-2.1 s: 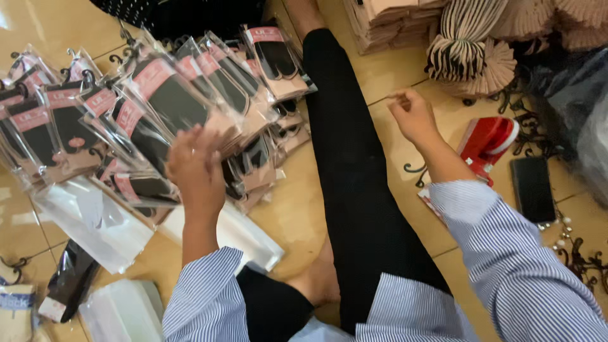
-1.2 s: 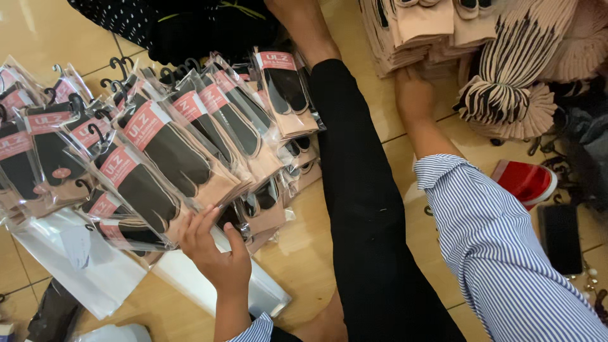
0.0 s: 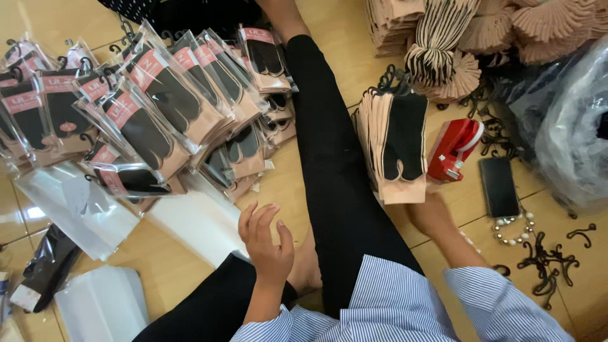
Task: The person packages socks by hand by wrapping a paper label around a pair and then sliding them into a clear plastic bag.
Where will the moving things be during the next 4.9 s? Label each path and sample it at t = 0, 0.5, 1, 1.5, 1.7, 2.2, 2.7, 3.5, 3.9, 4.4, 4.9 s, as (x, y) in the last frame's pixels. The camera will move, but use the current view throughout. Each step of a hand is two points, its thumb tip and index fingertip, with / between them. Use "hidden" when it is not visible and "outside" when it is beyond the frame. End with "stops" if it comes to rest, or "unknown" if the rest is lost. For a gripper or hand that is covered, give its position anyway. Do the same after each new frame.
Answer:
stack of black and beige socks on hooks: (397, 143) (407, 160) stops
black and beige sock pair on hook: (405, 143) (414, 149) (409, 277) (375, 287) (375, 286) (377, 282) (378, 285) (391, 275) (379, 276) (376, 282) (377, 281)
pink floral paper label: hidden hidden hidden (438, 227) (439, 233) (415, 208) (365, 258) (384, 250) (378, 258) (373, 267) (377, 271)
left hand: (276, 221)/(278, 209) (308, 244)/(311, 230) (409, 269)/(384, 223) (359, 246)/(332, 220) (361, 253)/(349, 240) (372, 260)/(359, 236) (377, 254)/(355, 255) (336, 261)/(321, 252) (369, 262)/(364, 253) (373, 284)/(370, 279) (381, 298)/(381, 289)
right hand: (405, 192)/(404, 184) (429, 110)/(439, 109) (403, 277)/(402, 248) (447, 248)/(465, 241) (458, 247)/(468, 241) (443, 232)/(444, 222) (384, 255)/(393, 226) (400, 253)/(422, 222) (392, 261)/(411, 220) (474, 183)/(479, 186) (404, 267)/(386, 223)

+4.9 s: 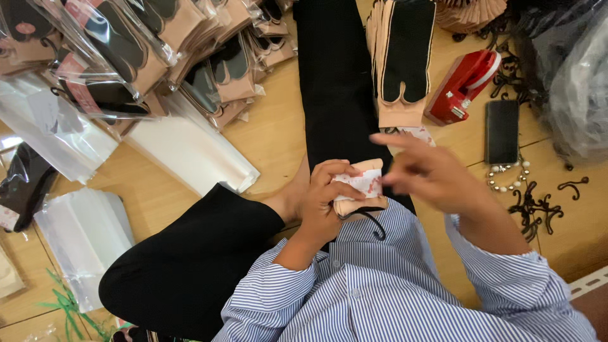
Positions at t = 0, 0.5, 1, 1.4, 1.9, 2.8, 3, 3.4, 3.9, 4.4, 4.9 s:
black and beige sock pair on hook: (359, 190) (375, 193) (373, 182) (359, 188) (341, 206) (301, 168) (302, 171) (289, 190) (321, 198) (365, 133) (351, 197)
pink floral paper label: (359, 183) (379, 196) (367, 155) (354, 172) (335, 189) (287, 149) (280, 145) (265, 156) (312, 177) (366, 131) (360, 242)
clear plastic bag: hidden (186, 150) (186, 150) (230, 149) (281, 148) (265, 119) (270, 127) (293, 187) (323, 190) (369, 130) (349, 185)
left hand: (362, 205)/(362, 199) (278, 157)/(260, 135) (183, 175)/(170, 179) (211, 164)/(194, 158) (252, 152)/(240, 147) (315, 165)/(304, 150) (306, 162)/(301, 143) (267, 145)/(294, 142) (335, 174)/(321, 163) (308, 170)/(310, 157) (356, 180)/(342, 159)
right hand: (388, 179)/(373, 134) (418, 180)/(397, 168) (378, 154)/(383, 148) (368, 168)/(366, 135) (350, 185)/(340, 153) (344, 185)/(347, 137) (343, 180)/(338, 152) (319, 230)/(331, 238) (324, 157)/(314, 133) (484, 92)/(459, 101) (381, 150)/(378, 125)

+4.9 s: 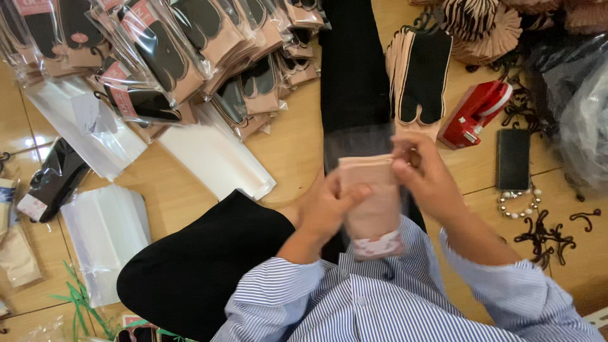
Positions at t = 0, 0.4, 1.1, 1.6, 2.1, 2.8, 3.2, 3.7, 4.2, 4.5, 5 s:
black and beige sock pair on hook: (371, 202) (396, 199) (383, 199) (379, 194) (355, 180) (183, 38) (218, 136) stops
black and beige sock pair on hook: hidden hidden hidden hidden (429, 81) (425, 85) (408, 181) (372, 202) (372, 201) (378, 204) (383, 200)
pink floral paper label: (377, 246) (403, 235) (410, 224) (406, 216) (382, 200) (153, 6) (198, 142) stops
pink floral paper label: hidden hidden hidden hidden hidden hidden hidden (438, 171) (476, 174) (379, 175) (367, 180)
clear plastic bag: (368, 193) (393, 200) (381, 198) (378, 193) (355, 179) (183, 38) (218, 136) stops
left hand: (373, 191)/(360, 171) (352, 183)/(368, 191) (348, 191)/(360, 154) (349, 187)/(358, 150) (333, 189)/(334, 135) (309, 142)/(305, 109) (405, 158)/(379, 115) (364, 166)/(331, 142) (366, 177)/(352, 161) (372, 197)/(363, 179) (374, 175)/(354, 166)
right hand: (397, 164)/(395, 141) (416, 158)/(405, 166) (474, 130)/(471, 129) (465, 133)/(460, 135) (375, 174)/(382, 130) (448, 45)/(460, 38) (398, 192)/(406, 163) (445, 196)/(461, 191) (472, 184)/(477, 182) (407, 170)/(405, 149) (382, 182)/(405, 152)

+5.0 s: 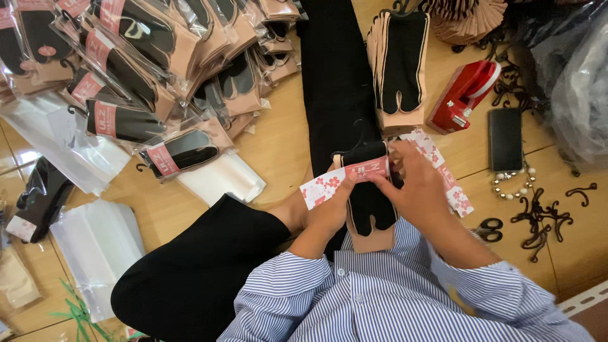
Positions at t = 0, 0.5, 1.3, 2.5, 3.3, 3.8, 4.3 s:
black and beige sock pair on hook: (187, 150) (187, 150) (187, 150) (187, 150) (178, 139) (97, 121) (157, 26)
black and beige sock pair on hook: (369, 197) (382, 192) (366, 198) (373, 187) stops
pink floral paper label: (162, 160) (162, 160) (162, 160) (162, 160) (151, 141) (53, 115) outside
pink floral paper label: (353, 176) (372, 166) (362, 177) (366, 198) (366, 156) stops
clear plastic bag: (187, 150) (187, 150) (187, 150) (187, 150) (178, 139) (97, 121) (157, 26)
left hand: (359, 171)/(340, 162) (317, 178)/(301, 173) (361, 189)/(364, 187) (307, 195)/(299, 154) (174, 157)/(164, 163) (98, 148)/(63, 159) (214, 183)/(173, 187)
right hand: (368, 178)/(389, 145) (388, 172)/(415, 135) (467, 120)/(471, 119) (397, 189)/(384, 178) (372, 158)/(378, 149) stops

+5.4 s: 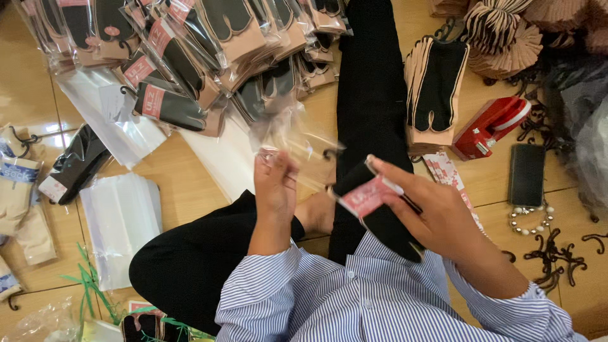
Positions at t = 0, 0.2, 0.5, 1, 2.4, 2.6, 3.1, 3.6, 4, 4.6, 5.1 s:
black and beige sock pair on hook: (380, 209) (370, 202) (349, 197) (356, 201) (333, 186) (328, 177) (329, 186) (366, 206) (416, 135) (385, 201) (390, 202)
pink floral paper label: (371, 196) (359, 192) (347, 182) (355, 187) (325, 139) (316, 147) (316, 151) (363, 181) (427, 129) (388, 238) (395, 238)
clear plastic bag: (299, 147) (327, 148) (336, 128) (350, 138) (329, 167) (323, 162) (329, 186) (366, 198) (416, 137) (383, 192) (391, 202)
left hand: (281, 152)/(272, 154) (314, 160)/(301, 155) (347, 161)/(324, 141) (359, 213)/(345, 179) (326, 177)/(346, 164) (331, 172)/(346, 162) (315, 165)/(335, 164) (373, 186)/(361, 165) (353, 198)/(351, 184) (387, 189)/(375, 173) (348, 173)/(359, 182)
right hand: (383, 199)/(372, 166) (373, 199)/(375, 164) (352, 212)/(360, 175) (371, 199)/(383, 157) (358, 217)/(359, 224) (345, 198)/(354, 187) (346, 215)/(357, 223) (369, 168)/(367, 136) (524, 57)/(514, 65) (420, 149)/(406, 158) (423, 158)/(416, 174)

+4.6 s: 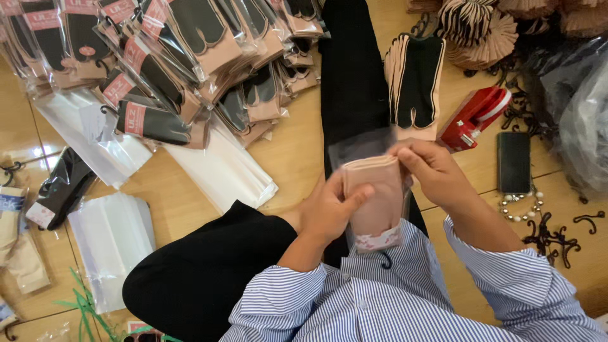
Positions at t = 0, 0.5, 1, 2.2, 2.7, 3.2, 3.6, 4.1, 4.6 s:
black and beige sock pair on hook: (373, 202) (378, 203) (372, 207) (348, 132) (308, 14) stops
black and beige sock pair on hook: hidden hidden hidden (425, 74) (422, 91) (415, 177) (371, 208) (367, 204) (375, 209)
pink floral paper label: (378, 239) (385, 239) (397, 227) (366, 119) outside hidden hidden hidden hidden
pink floral paper label: hidden hidden hidden hidden hidden hidden (436, 170) (440, 181) (366, 183)
clear plastic bag: (371, 193) (378, 203) (372, 204) (348, 132) (308, 14) stops
left hand: (373, 190)/(361, 175) (333, 177)/(344, 186) (336, 192)/(351, 160) (325, 164)/(326, 105) (338, 149)/(323, 102) (425, 159)/(408, 111) (360, 168)/(343, 143) (359, 181)/(349, 167) (372, 197)/(349, 167)
right hand: (402, 149)/(389, 158) (406, 156)/(400, 173) (476, 141)/(491, 134) (403, 118)/(407, 94) (442, 49)/(452, 47) (400, 183)/(394, 161) (435, 198)/(439, 190) (460, 200)/(468, 201) (390, 182)/(391, 158)

